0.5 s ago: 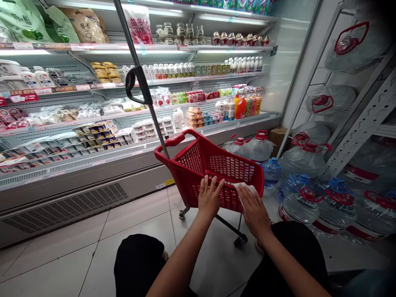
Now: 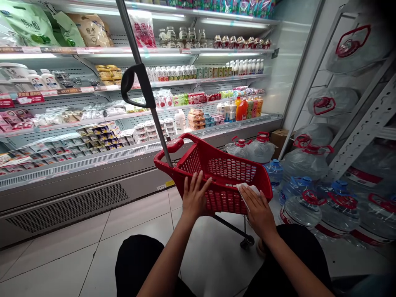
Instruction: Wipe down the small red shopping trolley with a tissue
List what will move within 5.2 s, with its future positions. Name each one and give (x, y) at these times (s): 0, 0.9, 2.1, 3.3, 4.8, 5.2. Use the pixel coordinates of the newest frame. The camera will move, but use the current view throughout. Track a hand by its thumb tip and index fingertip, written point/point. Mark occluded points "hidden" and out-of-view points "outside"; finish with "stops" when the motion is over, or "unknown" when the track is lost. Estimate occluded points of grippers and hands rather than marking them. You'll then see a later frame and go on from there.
small red shopping trolley: (214, 176) (220, 178) stops
white tissue: (245, 191) (218, 183) (197, 179) (204, 182) (216, 189) (211, 187)
left hand: (203, 194)/(211, 178) (202, 187)/(203, 171) (185, 185)/(189, 172) (192, 189)/(196, 175) (191, 191)/(198, 175) (200, 190)/(204, 176)
right hand: (253, 206)/(243, 189) (222, 197)/(212, 180) (199, 192)/(189, 175) (207, 196)/(199, 181) (224, 198)/(214, 184) (218, 197)/(207, 180)

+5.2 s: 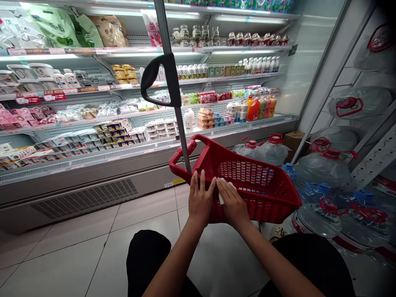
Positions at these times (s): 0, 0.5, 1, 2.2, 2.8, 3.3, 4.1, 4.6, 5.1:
small red shopping trolley: (235, 180) (231, 179) (229, 178) (228, 177) (225, 177) (224, 176) (222, 175) (219, 174) (216, 174)
white tissue: (222, 187) (245, 196) (236, 193) (227, 190) (231, 190) (253, 198) (241, 192) (257, 200) (259, 201)
left hand: (210, 190)/(215, 176) (209, 194)/(213, 177) (207, 194)/(216, 176) (215, 197)/(221, 179) (220, 199)/(227, 182) (222, 199)/(231, 184) (226, 202)/(234, 185) (227, 202)/(231, 184) (225, 205)/(230, 184)
right hand: (229, 198)/(219, 181) (255, 207)/(243, 188) (245, 204)/(232, 186) (233, 201)/(223, 181) (238, 203)/(229, 183) (261, 211)/(248, 189) (248, 207)/(237, 186) (263, 208)/(254, 188) (266, 210)/(256, 190)

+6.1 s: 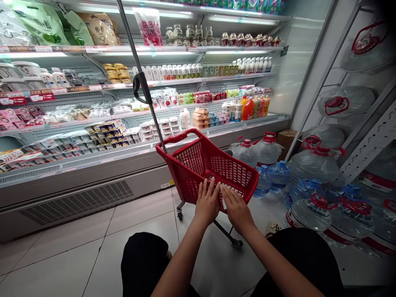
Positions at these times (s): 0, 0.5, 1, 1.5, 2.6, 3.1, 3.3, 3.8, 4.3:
small red shopping trolley: (208, 170) (209, 169) (215, 170) (220, 170) (216, 170) (214, 168) (215, 170) stops
white tissue: (224, 195) (221, 198) (220, 204) (230, 204) (245, 201) (218, 205) (223, 208) (214, 207) (215, 212)
left hand: (215, 204)/(220, 183) (212, 203)/(215, 182) (208, 203)/(213, 182) (217, 206)/(220, 188) (211, 212)/(214, 189) (211, 214)/(211, 189) (204, 215)/(207, 192) (206, 214)/(209, 191) (195, 209)/(196, 187)
right hand: (231, 203)/(223, 187) (231, 209)/(219, 193) (234, 222)/(218, 204) (240, 222)/(226, 204) (253, 215)/(237, 198) (227, 219)/(211, 202) (237, 218)/(218, 204) (224, 218)/(208, 204) (227, 221)/(209, 211)

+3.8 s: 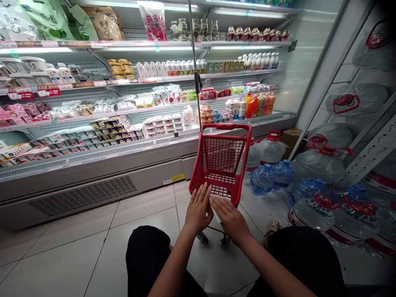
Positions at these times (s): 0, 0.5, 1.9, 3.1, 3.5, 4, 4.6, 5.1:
small red shopping trolley: (221, 167) (220, 168) (225, 170) (225, 174) stops
white tissue: (216, 203) (218, 207) (225, 187) (247, 180) (252, 176) (269, 164) (274, 161) (272, 162)
left hand: (208, 210)/(212, 188) (197, 204)/(198, 183) (198, 207)/(196, 190) (222, 202)/(223, 185) (229, 199)/(227, 183) (236, 202)/(235, 183) (238, 199)/(240, 181) (238, 199)/(240, 180)
right hand: (226, 214)/(210, 199) (229, 216)/(212, 206) (234, 196)/(219, 183) (257, 192)/(242, 177) (258, 189)/(246, 173) (277, 174)/(265, 160) (282, 172)/(269, 157) (281, 174)/(267, 158)

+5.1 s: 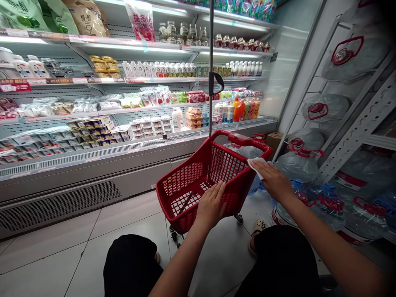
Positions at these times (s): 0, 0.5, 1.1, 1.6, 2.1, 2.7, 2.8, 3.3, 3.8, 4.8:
small red shopping trolley: (210, 178) (210, 178) (211, 176) (212, 175) (211, 172) (212, 172) (211, 172) (208, 180) (203, 175) (202, 172)
white tissue: (255, 165) (250, 168) (245, 171) (241, 174) (215, 189) (220, 184) (209, 193) (229, 177) (206, 203) (218, 187)
left hand: (224, 202)/(226, 184) (223, 203)/(225, 184) (210, 211)/(216, 193) (204, 213)/(211, 196) (200, 216)/(205, 196) (190, 217)/(195, 198) (189, 218)/(194, 199) (195, 235)/(203, 215) (197, 230)/(205, 209) (194, 211)/(199, 195)
right hand: (263, 177)/(250, 162) (259, 179)/(245, 165) (254, 182)/(242, 168) (249, 185)/(235, 172) (223, 199)/(210, 188) (226, 195)/(217, 182) (219, 205)/(206, 192) (237, 184)/(227, 172) (217, 210)/(203, 200) (232, 196)/(216, 186)

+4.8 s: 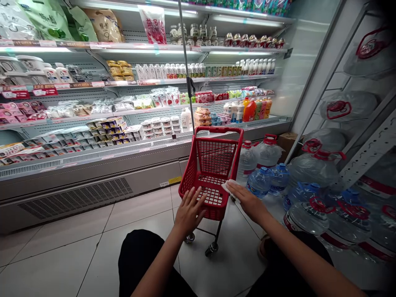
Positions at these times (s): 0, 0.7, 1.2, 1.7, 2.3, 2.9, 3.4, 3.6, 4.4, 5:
small red shopping trolley: (212, 172) (217, 168) (219, 168) (220, 169) (221, 169) (222, 170) (222, 170) (223, 170) (224, 170) (220, 169)
white tissue: (228, 187) (228, 201) (234, 200) (249, 200) (244, 201) (232, 208) (258, 201) (259, 196) (258, 196) (251, 200)
left hand: (203, 210)/(208, 194) (216, 213)/(221, 193) (216, 213)/(219, 191) (210, 208)/(215, 191) (212, 208)/(218, 191) (216, 213)/(219, 193) (215, 210)/(219, 194) (216, 212)/(220, 195) (222, 208)/(223, 198) (236, 217)/(239, 202)
right hand: (242, 197)/(226, 186) (236, 217)/(224, 199) (243, 218)/(230, 197) (263, 218)/(248, 199) (256, 220)/(237, 202) (240, 213)/(226, 203) (264, 208)/(259, 198) (262, 203)/(259, 196) (258, 200)/(254, 196) (253, 216)/(249, 201)

